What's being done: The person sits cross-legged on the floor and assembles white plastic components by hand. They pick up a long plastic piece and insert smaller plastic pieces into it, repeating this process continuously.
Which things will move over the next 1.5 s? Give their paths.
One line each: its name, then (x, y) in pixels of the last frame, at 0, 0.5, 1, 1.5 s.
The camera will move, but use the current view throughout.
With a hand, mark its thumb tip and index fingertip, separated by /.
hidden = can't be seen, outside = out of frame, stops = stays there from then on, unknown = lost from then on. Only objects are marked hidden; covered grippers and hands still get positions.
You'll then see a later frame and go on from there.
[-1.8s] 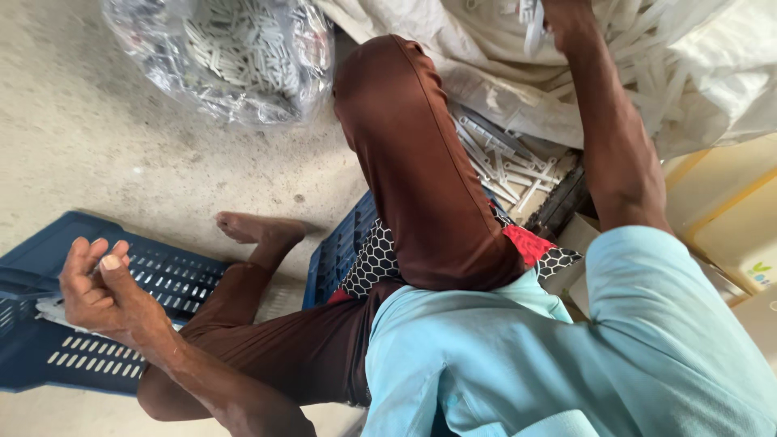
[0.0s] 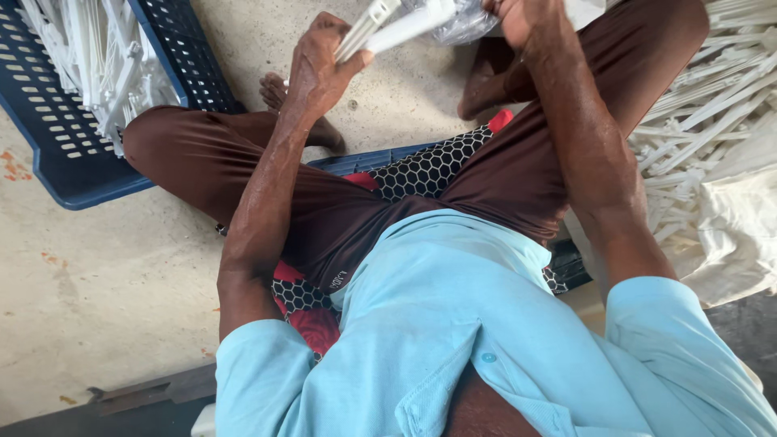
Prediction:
bunch of long white plastic pieces: (354, 39) (337, 21) (337, 29) (344, 32)
left hand: (373, 56)/(361, 40) (364, 16)/(348, 19) (362, 24)/(349, 30) (368, 26)/(356, 27)

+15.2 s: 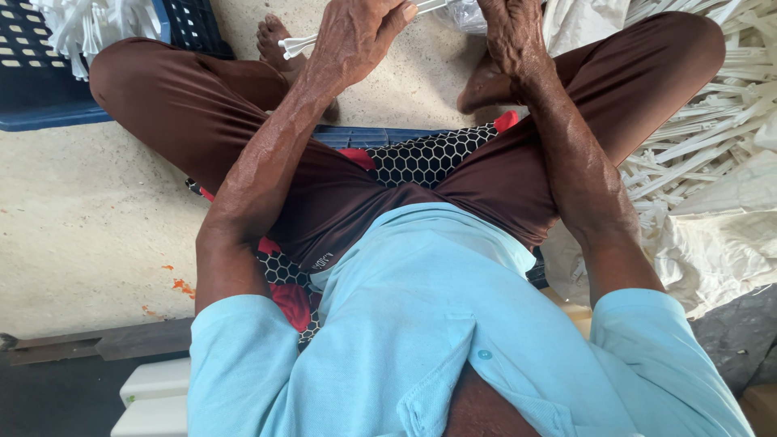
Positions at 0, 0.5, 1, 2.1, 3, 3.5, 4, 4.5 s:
bunch of long white plastic pieces: (382, 18) (382, 16) (379, 16) (378, 19) (366, 10) (371, 19) (377, 16) outside
left hand: (416, 14)/(402, 15) (416, 14)/(404, 13) (417, 13)/(402, 12) (413, 19)/(399, 18) (408, 20)/(400, 8) (413, 21)/(397, 21) (419, 16)/(403, 14) outside

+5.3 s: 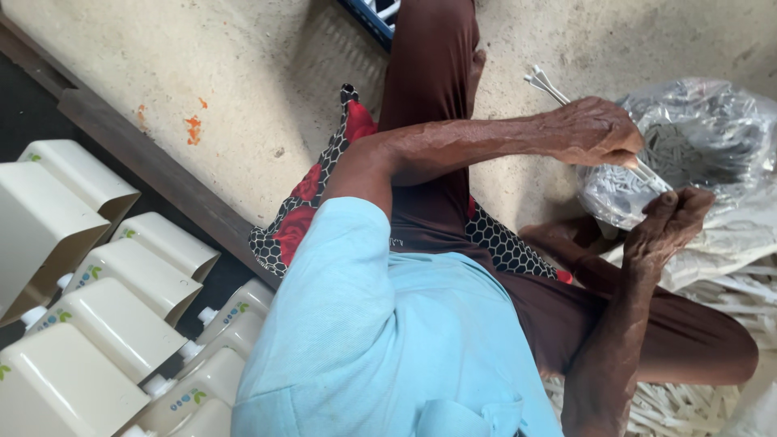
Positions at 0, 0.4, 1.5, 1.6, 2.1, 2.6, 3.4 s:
bunch of long white plastic pieces: (603, 134) (613, 125) (626, 86) (623, 85) (538, 112) (541, 115) hidden
small white plastic inserts: hidden hidden (713, 128) (696, 134) (607, 166) (609, 166) hidden
left hand: (631, 169)/(622, 157) (640, 158)/(634, 144) (666, 118)/(675, 98) (662, 117)/(683, 97) (568, 151)/(562, 136) (570, 154)/(577, 133) unknown
right hand: (675, 196)/(668, 208) (687, 185)/(676, 204) (685, 130)/(694, 124) (688, 128)/(698, 120) (620, 168)/(613, 187) (628, 172)/(599, 193) (634, 166)/(615, 186)

